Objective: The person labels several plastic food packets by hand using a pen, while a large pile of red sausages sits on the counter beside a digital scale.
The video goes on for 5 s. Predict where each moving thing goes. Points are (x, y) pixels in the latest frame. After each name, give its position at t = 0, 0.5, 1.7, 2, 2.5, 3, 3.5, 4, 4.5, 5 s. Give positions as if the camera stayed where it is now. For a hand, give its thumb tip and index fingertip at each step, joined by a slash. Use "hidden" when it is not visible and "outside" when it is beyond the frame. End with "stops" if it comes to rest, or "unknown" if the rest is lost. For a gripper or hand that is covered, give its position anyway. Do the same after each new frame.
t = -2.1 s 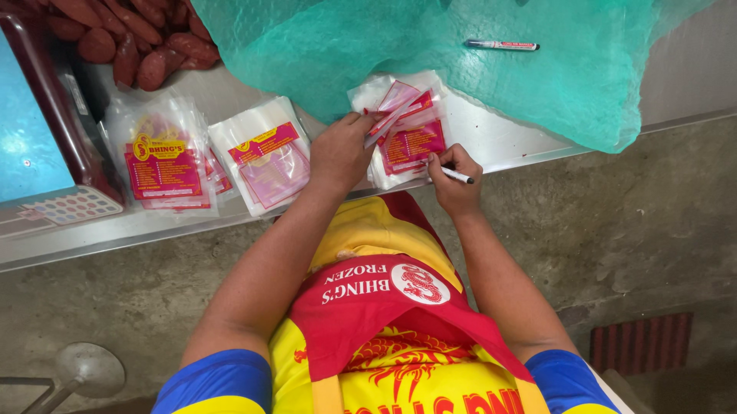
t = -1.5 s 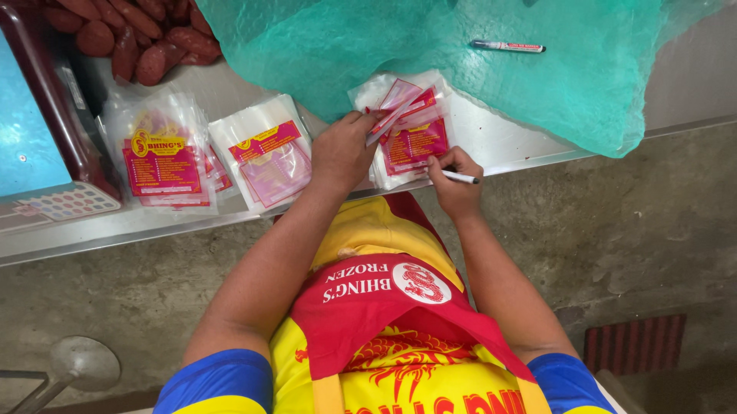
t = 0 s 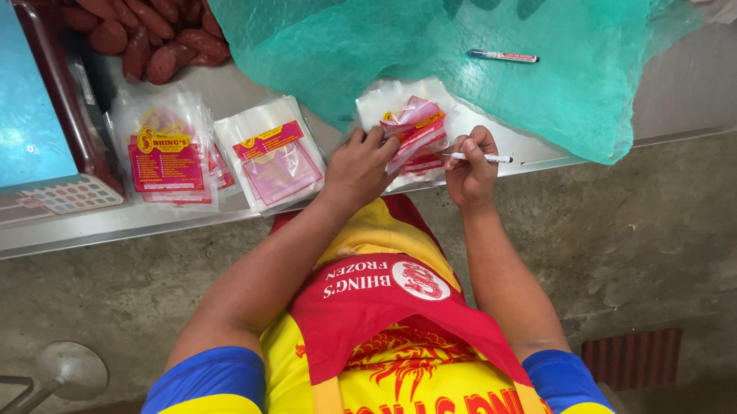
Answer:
white marker pen with black end: (479, 158) (465, 182) (454, 177) (421, 158) (424, 156) (479, 144) (498, 165) (454, 178) stops
bunch of clear red-labelled plastic packets: (411, 127) (404, 117) (398, 106) (395, 104) (398, 106) (408, 122) (413, 131) (406, 116) (404, 117) (398, 113)
left hand: (398, 170)/(394, 142) (391, 141)/(387, 123) (384, 131)/(377, 119) (377, 132)/(381, 109) (380, 134)/(379, 115) (403, 179)/(387, 139) (388, 158)/(392, 141) (386, 144)/(386, 125) (385, 140)/(385, 123) (381, 134)/(381, 116)
right hand: (468, 141)/(472, 147) (445, 158)/(453, 171) (429, 154)/(438, 167) (395, 141)/(403, 152) (400, 140)/(407, 150) (473, 129)/(475, 141) (490, 144)/(490, 154) (435, 154)/(443, 170) (427, 159)/(436, 173) (427, 153)/(436, 167)

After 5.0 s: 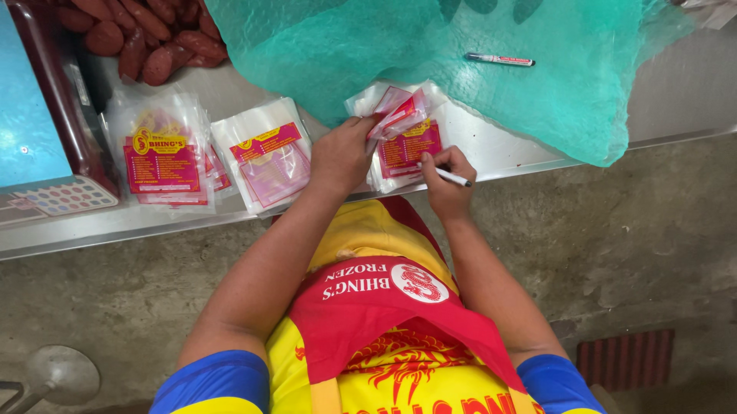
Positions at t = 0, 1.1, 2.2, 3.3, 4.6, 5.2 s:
white marker pen with black end: (449, 176) (478, 148) (489, 177) (442, 177) (458, 141) (514, 177)
bunch of clear red-labelled plastic packets: (397, 114) (412, 125) (413, 140) (399, 118) (393, 112) (413, 135)
left hand: (379, 135)/(380, 117) (399, 172)/(391, 142) (386, 164)/(388, 149) (368, 137)/(377, 126) (368, 133)/(374, 116) (382, 159)/(395, 139)
right hand: (426, 154)/(434, 168) (472, 132)/(473, 142) (481, 156)/(485, 166) (419, 162)/(430, 173) (433, 126)/(442, 136) (512, 159)/(510, 167)

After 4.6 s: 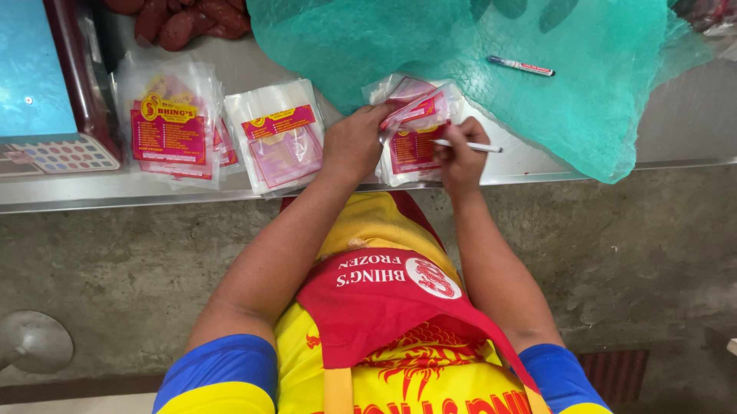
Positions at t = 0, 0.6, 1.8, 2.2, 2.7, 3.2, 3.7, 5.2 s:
white marker pen with black end: (469, 145) (519, 186) (512, 197) (499, 189) (501, 167) (498, 164) (497, 161) (500, 174)
bunch of clear red-labelled plastic packets: (412, 107) (429, 133) (423, 138) (430, 117) (191, 70) (182, 88) (187, 103) (181, 111)
left hand: (385, 124)/(392, 108) (393, 153)/(408, 135) (388, 139)/(400, 136) (392, 128)/(414, 112) (166, 103)/(173, 91) (203, 191)/(169, 121) (226, 141)/(208, 97) (226, 143)/(197, 98)
right hand: (446, 127)/(453, 138) (519, 169)/(516, 176) (520, 181)/(508, 188) (503, 169)/(499, 177) (494, 145)/(498, 158) (489, 141)/(494, 155) (489, 138)/(495, 151) (491, 154)/(495, 165)

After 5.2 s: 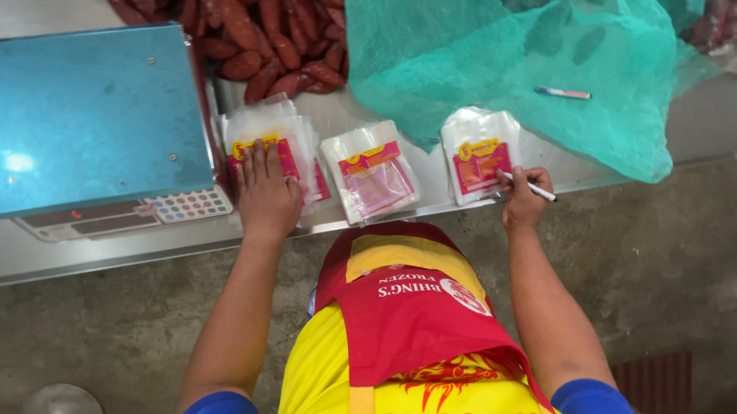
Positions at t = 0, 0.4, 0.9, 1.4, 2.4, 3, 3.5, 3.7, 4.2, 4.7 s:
white marker pen with black end: (529, 185) (530, 189) (487, 174) (475, 171) (503, 187) (513, 182) (528, 188) (505, 191) stops
bunch of clear red-labelled plastic packets: (480, 159) (480, 159) (480, 159) (480, 159) (480, 159) (480, 159) (478, 149) (480, 152) (480, 145) (478, 143)
left hand: (297, 175)/(272, 138) (440, 197)/(447, 174) (454, 186)/(447, 146) (454, 186)/(446, 146) (454, 185)/(445, 146) (454, 185)/(452, 149) (451, 166)/(450, 159) (446, 163)/(449, 158) (458, 188)/(454, 158) (457, 186)/(452, 157)
right hand: (519, 169)/(523, 178) (522, 171)/(523, 180) (468, 156)/(474, 165) (456, 157)/(464, 166) (486, 171)/(493, 182) (490, 167)/(496, 177) (512, 177)/(520, 184) (486, 174)/(493, 185) (488, 172)/(494, 183) (481, 173)/(488, 184)

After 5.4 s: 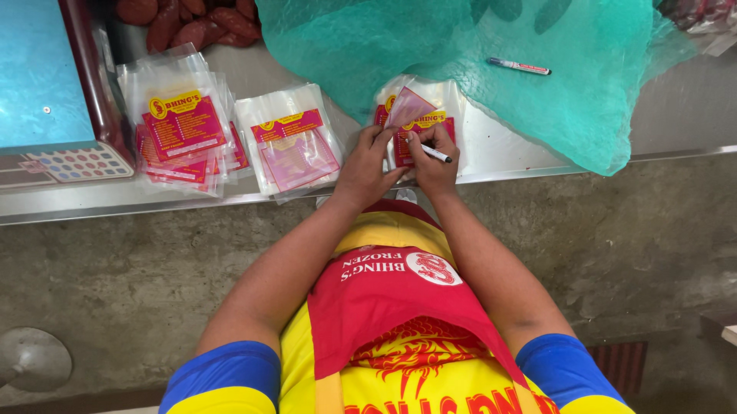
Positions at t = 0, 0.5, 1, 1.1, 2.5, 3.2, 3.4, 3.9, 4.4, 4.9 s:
white marker pen with black end: (432, 152) (450, 147) (484, 185) (485, 186) (458, 182) (427, 158) (439, 154) (498, 158) (487, 180) (461, 179)
bunch of clear red-labelled plastic packets: (411, 110) (412, 113) (419, 130) (419, 127) (410, 116) (405, 111) (408, 113) (425, 130) (419, 127) (417, 122)
left hand: (403, 171)/(393, 128) (404, 173)/(394, 131) (402, 154)/(400, 146) (400, 147)/(396, 138) (385, 133)/(379, 128) (380, 131)/(375, 129) (382, 131)/(377, 127) (401, 165)/(402, 149) (403, 148)/(399, 146) (402, 141)/(396, 140)
right hand: (411, 134)/(419, 144) (427, 131)/(432, 141) (470, 166)/(475, 176) (469, 169)/(474, 177) (438, 158)/(444, 171) (407, 138)/(417, 150) (415, 135)/(422, 148) (509, 147)/(503, 155) (479, 158)/(483, 169) (440, 157)/(446, 170)

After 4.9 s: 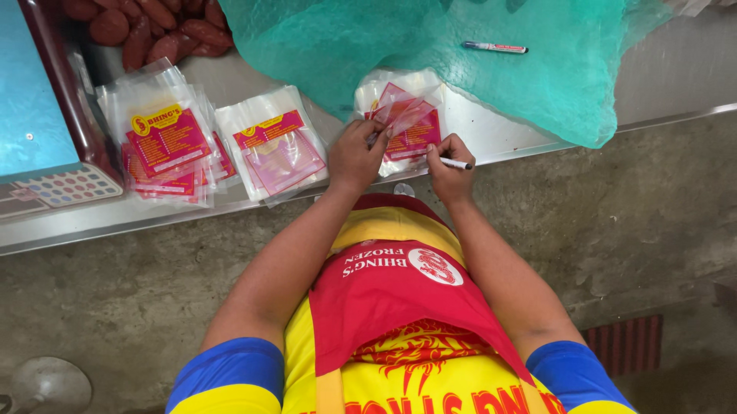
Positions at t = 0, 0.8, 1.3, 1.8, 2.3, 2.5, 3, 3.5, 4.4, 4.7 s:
white marker pen with black end: (453, 163) (445, 162) (439, 151) (419, 144) (486, 135) (484, 134) (461, 160) (447, 161) (424, 142) (419, 142)
bunch of clear red-labelled plastic packets: (401, 109) (402, 109) (398, 100) (387, 94) (403, 108) (412, 115) (400, 104) (395, 101) (390, 93) (388, 89)
left hand: (388, 131)/(382, 130) (389, 132)/(383, 131) (382, 125)/(377, 124) (375, 122)/(371, 121) (390, 137)/(386, 127) (407, 161)/(399, 130) (388, 130)/(384, 125) (386, 127)/(381, 126) (377, 119)/(374, 120) (374, 117)/(372, 116)
right hand: (429, 143)/(437, 155) (422, 147)/(431, 159) (416, 134)/(425, 145) (396, 126)/(405, 137) (483, 116)/(477, 123) (486, 118)/(480, 127) (449, 139)/(454, 151) (427, 142)/(437, 155) (400, 128)/(410, 138) (393, 128)/(404, 138)

